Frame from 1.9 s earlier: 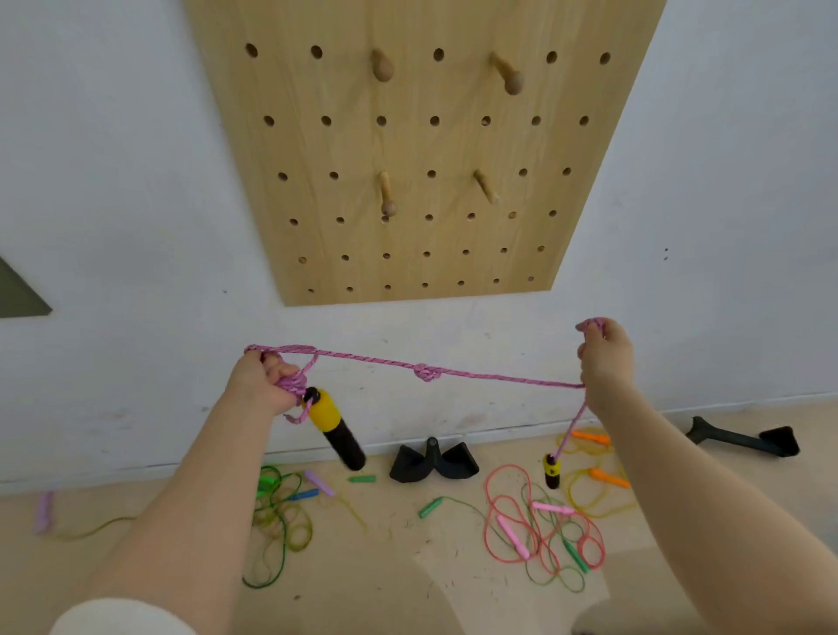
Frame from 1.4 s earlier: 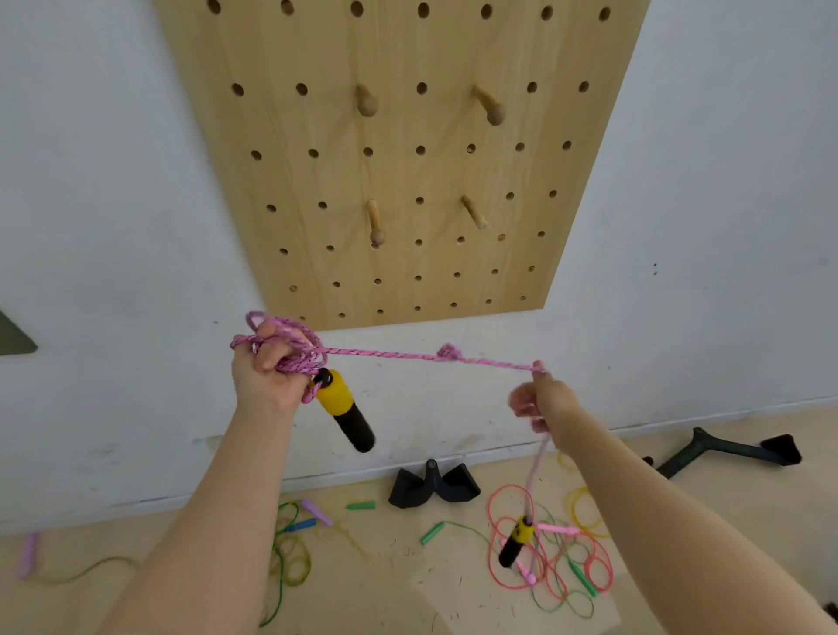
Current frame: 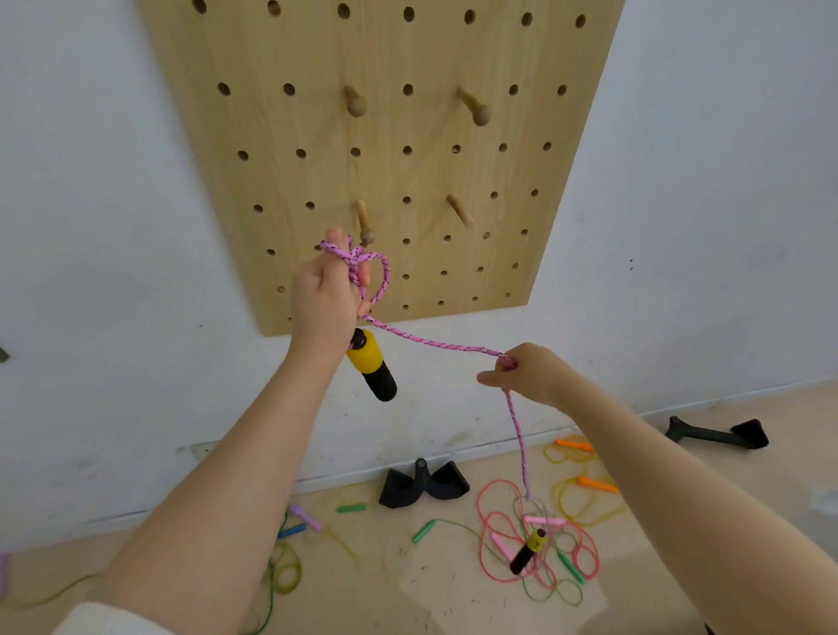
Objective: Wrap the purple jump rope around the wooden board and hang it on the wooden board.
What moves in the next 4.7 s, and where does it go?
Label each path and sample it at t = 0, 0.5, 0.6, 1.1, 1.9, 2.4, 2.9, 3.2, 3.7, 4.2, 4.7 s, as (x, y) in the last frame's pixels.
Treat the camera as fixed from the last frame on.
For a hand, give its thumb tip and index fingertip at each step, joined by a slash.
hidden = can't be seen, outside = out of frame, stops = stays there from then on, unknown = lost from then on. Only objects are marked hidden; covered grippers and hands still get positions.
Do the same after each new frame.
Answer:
purple jump rope with black and yellow handles: (373, 318) (355, 320) (352, 317) (307, 321) (430, 330) (411, 352) (531, 395) (470, 392) (509, 380) (551, 406) (474, 419)
left hand: (330, 231)/(363, 285) (306, 239)/(340, 298) (304, 240)/(338, 298) (242, 245)/(294, 294) (401, 286)/(421, 287) (386, 296)/(386, 276) (521, 344)/(585, 377) (446, 335)/(460, 329) (501, 370)/(493, 344) (582, 363)/(573, 395) (424, 357)/(436, 356)
right hand: (479, 378)/(506, 388) (489, 278)/(476, 302) (487, 253)/(472, 279) (466, 289)/(468, 305) (502, 343)/(508, 376) (539, 392)/(524, 413) (529, 322)/(542, 333) (550, 456)/(545, 468) (579, 348)/(589, 375) (547, 334)/(554, 355) (577, 468)/(553, 472)

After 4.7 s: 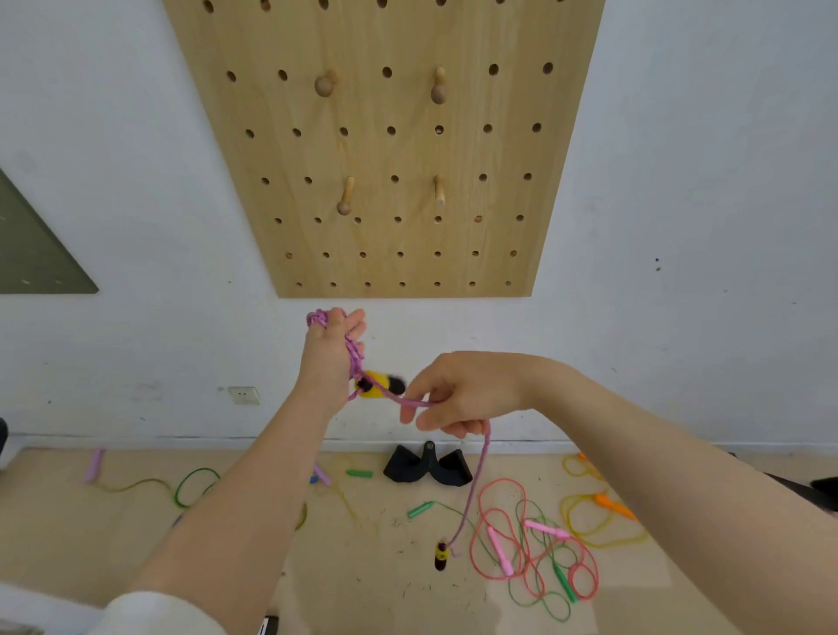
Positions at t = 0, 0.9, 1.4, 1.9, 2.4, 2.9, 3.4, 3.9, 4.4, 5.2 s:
purple jump rope with black and yellow handles: (357, 367) (387, 341) (388, 334) (445, 347) (396, 358) (456, 368) (427, 371) (449, 387) (455, 374) (429, 365)
left hand: (338, 310)/(358, 314) (387, 312)/(398, 306) (380, 266)/(400, 275) (448, 293)/(474, 338) (396, 310)/(403, 309) (449, 313)/(472, 354) (433, 332)/(434, 365) (472, 323)/(480, 386) (462, 314)/(456, 333) (407, 329)/(415, 329)
right hand: (418, 418)/(406, 420) (413, 366)/(405, 372) (415, 369)/(407, 374) (446, 284)/(450, 303) (435, 419)/(407, 411) (460, 365)/(457, 373) (437, 376)/(438, 382) (448, 405)/(422, 355) (448, 354)/(451, 353) (485, 394)/(489, 412)

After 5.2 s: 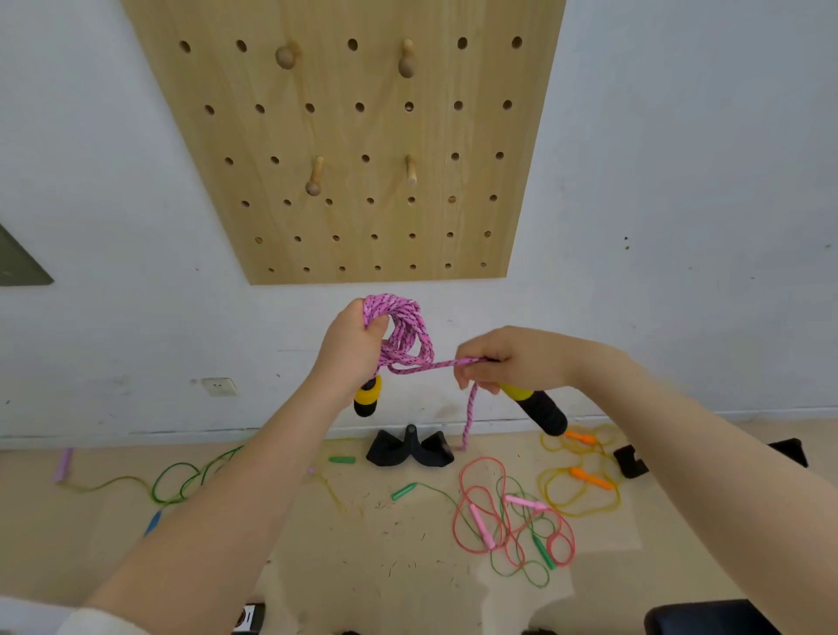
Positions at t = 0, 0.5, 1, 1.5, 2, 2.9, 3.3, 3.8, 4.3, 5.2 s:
purple jump rope with black and yellow handles: (403, 343) (384, 357) (369, 348) (388, 337) (413, 340) (454, 328) (437, 317) (410, 311) (445, 308) (377, 230)
left hand: (380, 308)/(389, 308) (394, 336)/(399, 342) (361, 340)/(370, 324) (373, 305)/(384, 318) (399, 295)/(403, 323) (442, 284)/(465, 276) (416, 261)/(438, 268) (367, 274)/(396, 278) (415, 262)/(431, 257) (355, 186)/(367, 185)
right hand: (459, 370)/(463, 386) (447, 352)/(411, 381) (422, 366)/(418, 382) (479, 295)/(468, 289) (445, 300)/(398, 303) (435, 334)/(417, 258) (487, 250)/(415, 294) (418, 322)/(413, 364) (423, 300)/(417, 295) (365, 204)/(359, 198)

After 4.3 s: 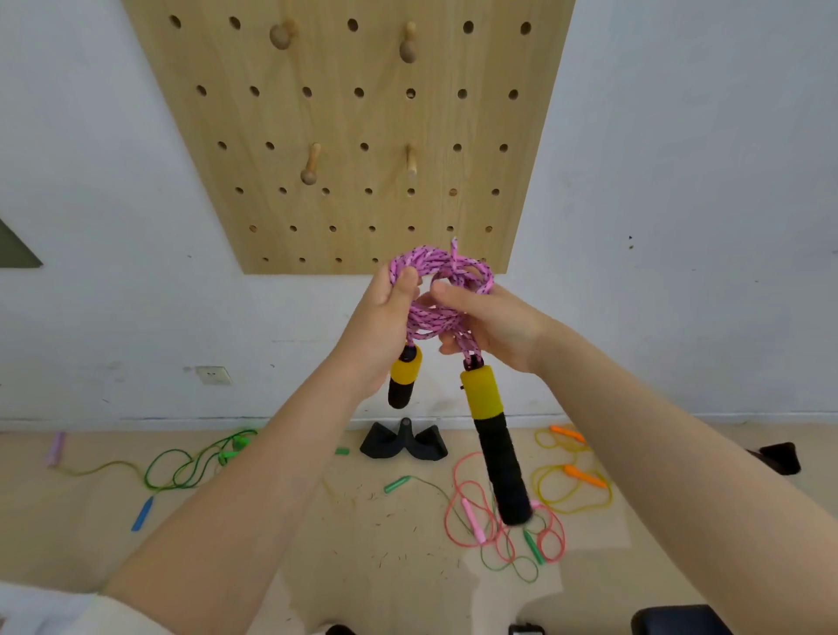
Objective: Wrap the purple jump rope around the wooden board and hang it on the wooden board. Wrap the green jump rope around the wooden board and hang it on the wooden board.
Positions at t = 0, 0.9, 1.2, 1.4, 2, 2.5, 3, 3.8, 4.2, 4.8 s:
purple jump rope with black and yellow handles: (440, 308) (359, 206) (338, 129) (306, 101) (285, 156) (299, 173) (302, 166) (317, 165) (308, 161) (314, 169)
left hand: (409, 260)/(427, 256) (350, 177)/(364, 176) (325, 103)/(332, 109) (330, 105)/(315, 93) (295, 149)/(292, 128) (303, 165)/(301, 161) (305, 150)/(306, 148) (307, 155)/(295, 157) (310, 172)/(289, 151) (341, 296)/(344, 301)
right hand: (416, 301)/(411, 295) (359, 197)/(354, 190) (341, 113)/(346, 77) (315, 67)/(300, 66) (293, 141)/(290, 130) (292, 181)/(301, 155) (324, 166)/(312, 147) (337, 153)/(346, 151) (324, 170)/(336, 143) (383, 290)/(381, 298)

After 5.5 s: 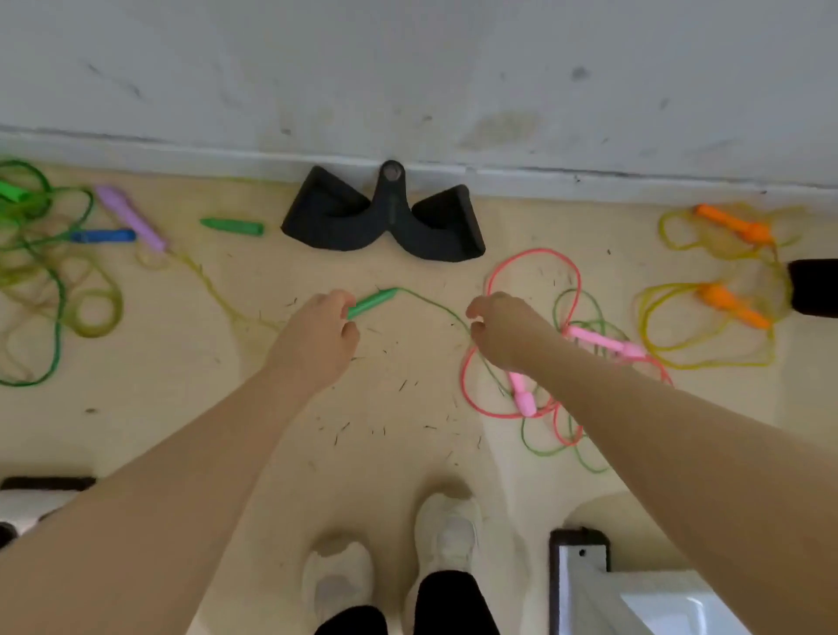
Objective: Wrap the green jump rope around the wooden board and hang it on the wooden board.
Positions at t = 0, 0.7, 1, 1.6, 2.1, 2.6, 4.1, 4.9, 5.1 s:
green jump rope: (543, 386) (445, 338) (481, 235) hidden hidden hidden hidden hidden hidden
left hand: (350, 316)/(351, 293) (438, 286)/(419, 323) (403, 105)/(445, 226) unknown
right hand: (482, 318)/(473, 312) (461, 363)/(460, 372) (569, 277)/(550, 350) unknown

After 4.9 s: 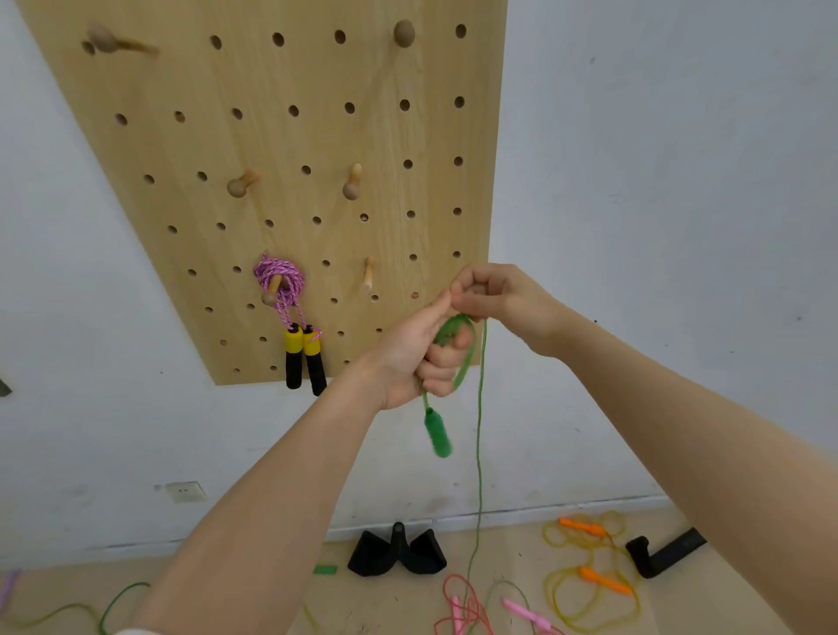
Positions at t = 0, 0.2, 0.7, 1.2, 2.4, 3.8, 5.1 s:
green jump rope: (452, 351) (432, 342) (313, 406) (294, 383) (257, 381) (297, 381) (316, 375)
left hand: (455, 291)/(461, 343) (414, 277)/(465, 288) (282, 347)/(297, 350) (272, 333)/(309, 339) (236, 319)/(258, 313) (275, 339)/(326, 344) (328, 343)/(359, 382)
right hand: (444, 302)/(450, 304) (448, 315)/(442, 339) (381, 450)/(367, 447) (318, 337)/(341, 357) (310, 440)/(307, 433) (326, 318)/(336, 336) (325, 322)/(325, 337)

